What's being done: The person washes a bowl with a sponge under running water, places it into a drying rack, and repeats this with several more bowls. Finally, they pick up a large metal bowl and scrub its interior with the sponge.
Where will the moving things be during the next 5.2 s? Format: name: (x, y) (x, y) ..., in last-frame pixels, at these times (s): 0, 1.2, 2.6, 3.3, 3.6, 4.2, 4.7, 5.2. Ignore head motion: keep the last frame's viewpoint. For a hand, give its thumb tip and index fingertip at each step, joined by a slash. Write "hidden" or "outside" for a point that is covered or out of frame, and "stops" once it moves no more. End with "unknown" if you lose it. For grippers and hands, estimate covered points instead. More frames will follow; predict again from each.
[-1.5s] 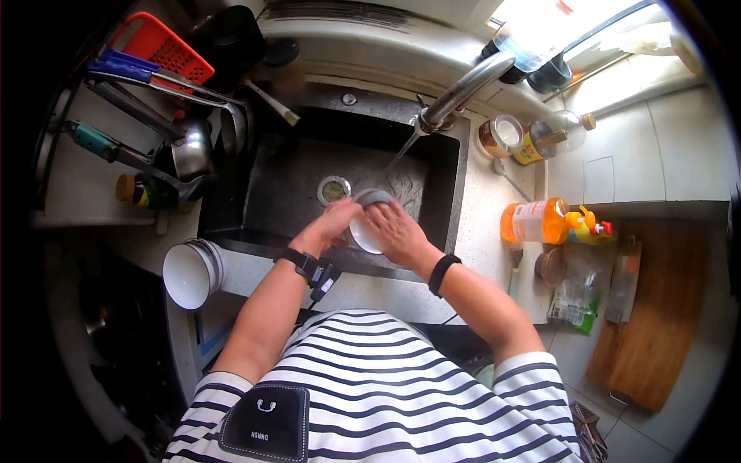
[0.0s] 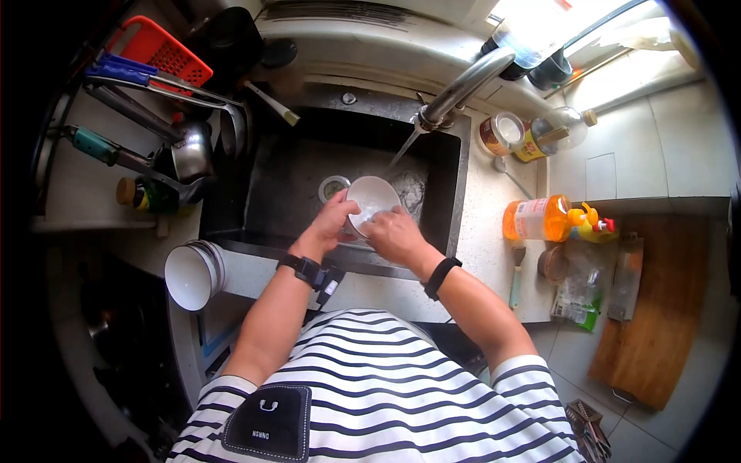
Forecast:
white ceramic bowl: (373, 206) (373, 201) (368, 211) (364, 212) (370, 211) (371, 174) (378, 183) (385, 202)
round gray scrubbing sponge: (379, 219) (386, 206) (380, 218) (390, 204) (391, 222) (381, 199) (396, 193) (391, 200)
left hand: (358, 208)/(363, 194) (355, 197)/(354, 178) (348, 207)/(351, 187) (350, 211)/(342, 191) (354, 214)/(347, 188) (355, 180)/(346, 150) (363, 189)/(355, 157) (366, 207)/(366, 174)
right hand: (372, 240)/(371, 233) (378, 232)/(377, 221) (375, 240)/(372, 232) (374, 216)/(404, 190) (376, 216)/(393, 211) (382, 182)/(386, 200) (390, 180)/(401, 192) (383, 175)/(397, 173)

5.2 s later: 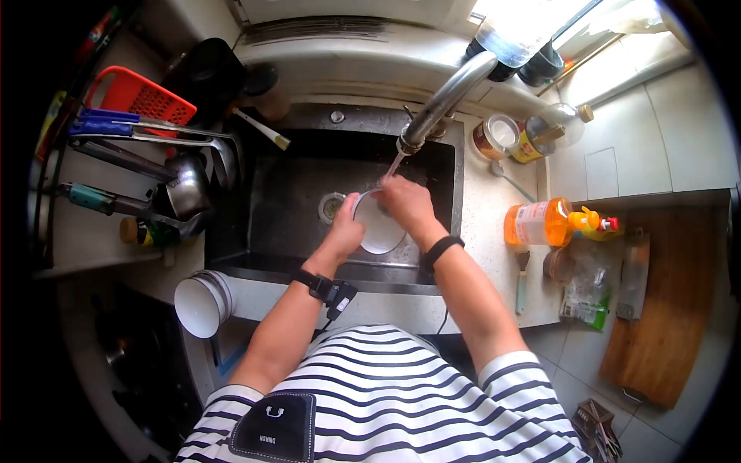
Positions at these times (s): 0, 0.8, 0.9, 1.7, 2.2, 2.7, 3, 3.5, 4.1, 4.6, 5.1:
white ceramic bowl: (380, 221) (353, 201) (340, 201) (356, 208) (351, 210) (368, 231) (368, 235) (382, 256) (372, 242) (372, 244) (376, 251)
round gray scrubbing sponge: (387, 217) (379, 231) (389, 229) (397, 151) (411, 177) (395, 202) (391, 215) (371, 229) (375, 216) (377, 216) (375, 225)
left hand: (361, 228)/(359, 194) (337, 215)/(322, 182) (325, 214)/(311, 180) (338, 215)/(343, 202) (329, 209)/(343, 205) (351, 229)/(352, 216) (357, 239)/(344, 216) (366, 268)/(358, 234) (356, 254)/(351, 213) (359, 255)/(350, 215) (358, 263)/(355, 223)
right hand: (376, 194)/(390, 191) (375, 213)/(376, 219) (382, 210)/(392, 211) (389, 138)/(401, 113) (407, 153)/(412, 146) (382, 220)/(391, 186) (381, 233)/(398, 190) (383, 230)/(375, 215) (385, 223)/(381, 203) (383, 225)/(383, 205) (384, 228)/(377, 214)

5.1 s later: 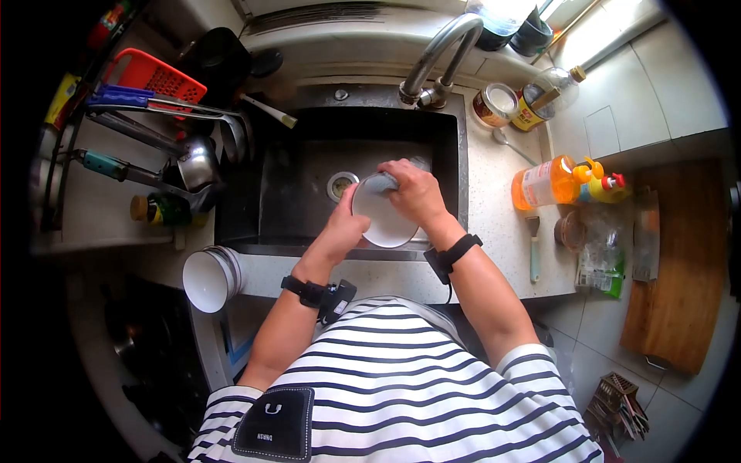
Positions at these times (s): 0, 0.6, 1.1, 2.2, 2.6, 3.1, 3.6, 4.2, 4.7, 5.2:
white ceramic bowl: (384, 211) (378, 203) (386, 222) (385, 227) (356, 185) (361, 191) (364, 192) (366, 192) (364, 192) (368, 208)
round gray scrubbing sponge: (382, 183) (388, 177) (376, 196) (374, 203) (365, 216) (369, 216) (377, 210) (376, 207) (375, 202) (378, 185)
left hand: (367, 222)/(363, 186) (363, 216)/(355, 179) (368, 231)/(366, 195) (365, 233)/(364, 195) (343, 207)/(327, 172) (348, 206)/(332, 172) (352, 207)/(338, 171) (355, 212)/(343, 175) (355, 211)/(341, 174) (356, 218)/(348, 182)
right hand: (391, 185)/(383, 171) (396, 185)/(389, 169) (389, 196)/(378, 185) (386, 202)/(375, 185) (360, 215)/(358, 222) (363, 215)/(363, 214) (369, 214)/(382, 202) (373, 211)/(396, 189) (372, 212)/(395, 190) (380, 190)/(383, 162)

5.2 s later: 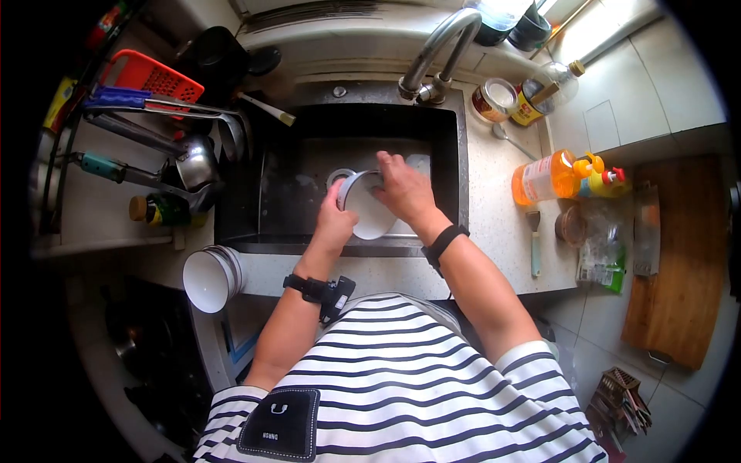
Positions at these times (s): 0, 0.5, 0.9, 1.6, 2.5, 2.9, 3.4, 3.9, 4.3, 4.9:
white ceramic bowl: (368, 205) (345, 178) (354, 183) (362, 206) (358, 202) (361, 211) (358, 210) (362, 204) stops
round gray scrubbing sponge: (377, 182) (382, 210) (411, 165) (386, 195) (383, 199) (382, 202) (383, 202) (408, 184) (401, 194) (406, 193)
left hand: (356, 215)/(348, 179) (332, 197)/(324, 168) (335, 188)/(330, 167) (344, 192)/(347, 180) (337, 190)/(340, 176) (344, 198)/(351, 186) (340, 198)/(343, 182) (341, 197)/(346, 182) (345, 194)/(345, 178) (348, 195)/(344, 179)
right hand: (380, 186)/(382, 159) (377, 209)/(377, 207) (405, 177)/(415, 150) (387, 219)/(376, 213) (389, 219)/(373, 211) (393, 221)/(375, 215) (390, 220)/(376, 208) (396, 191)/(402, 180) (394, 204)/(396, 196) (397, 199)/(397, 192)

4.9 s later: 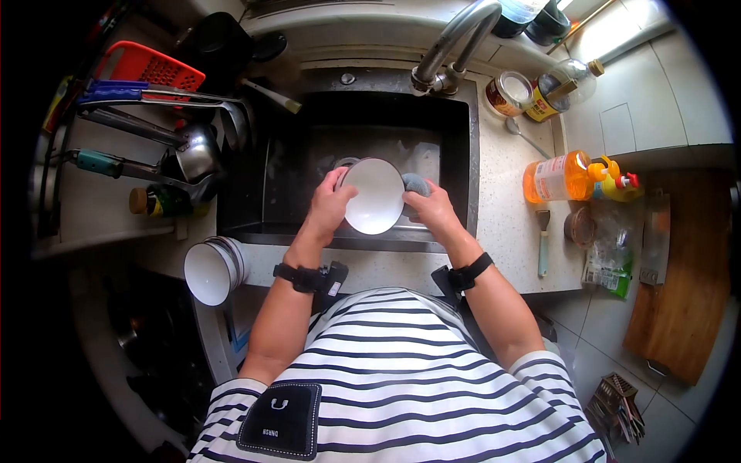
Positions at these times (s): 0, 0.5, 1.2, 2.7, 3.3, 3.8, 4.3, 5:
white ceramic bowl: (373, 196) (374, 185) (387, 203) (386, 157) (407, 160) (410, 140) (391, 149) (403, 141)
round gray scrubbing sponge: (415, 188) (414, 192) (399, 164) (422, 73) (418, 87) (453, 139) (387, 155) hidden
left hand: (354, 189)/(351, 171) (355, 186)/(348, 166) (370, 198)/(367, 177) (367, 163)/(377, 161) (392, 160)/(392, 157) (390, 133)/(393, 130) (375, 146)/(375, 143) (383, 122)/(385, 128)
right hand: (405, 193)/(405, 185) (404, 192)/(399, 184) (390, 178)/(405, 147) (421, 77)/(426, 59) (423, 99)/(426, 76) (444, 138)/(457, 126) (381, 177)/(379, 156) (401, 140)/(395, 143)

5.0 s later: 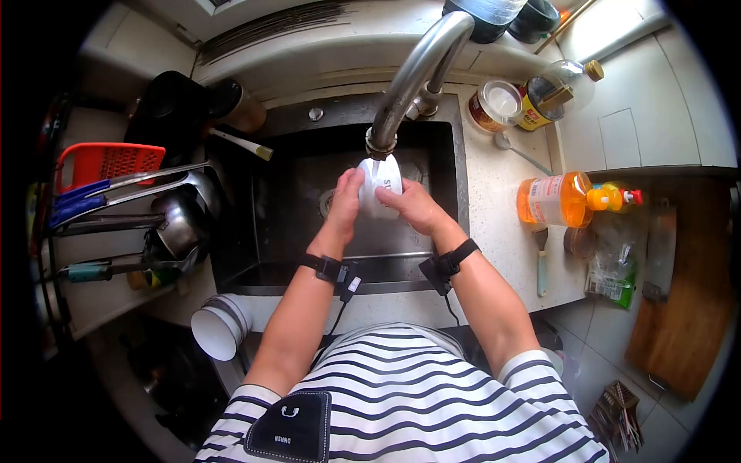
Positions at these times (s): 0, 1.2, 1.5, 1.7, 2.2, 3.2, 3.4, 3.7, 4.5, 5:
white ceramic bowl: (380, 185) (364, 208) (358, 191) (366, 208) (356, 201) (376, 201) (371, 196) (369, 187) (315, 210) (275, 236)
round gray scrubbing sponge: hidden (360, 190) (392, 217) (409, 189) (402, 198) (370, 231) (401, 173) (390, 117) (421, 181) (442, 228)
left hand: (355, 169)/(361, 168) (346, 192)/(359, 183) (324, 196)/(344, 181) (331, 202)/(353, 189) (318, 196)/(342, 182) (360, 206)/(370, 200) (352, 200)/(366, 192) (352, 195)/(363, 188) (307, 231)/(285, 201) (271, 252)/(240, 236)
right hand: (376, 189)/(372, 187) (357, 194)/(359, 177) (377, 219)/(380, 211) (396, 183)/(396, 180) (392, 194)/(395, 187) (373, 248)/(366, 230) (390, 188)/(394, 167) (385, 124)/(388, 102) (413, 180)/(411, 154) (446, 226)/(441, 184)

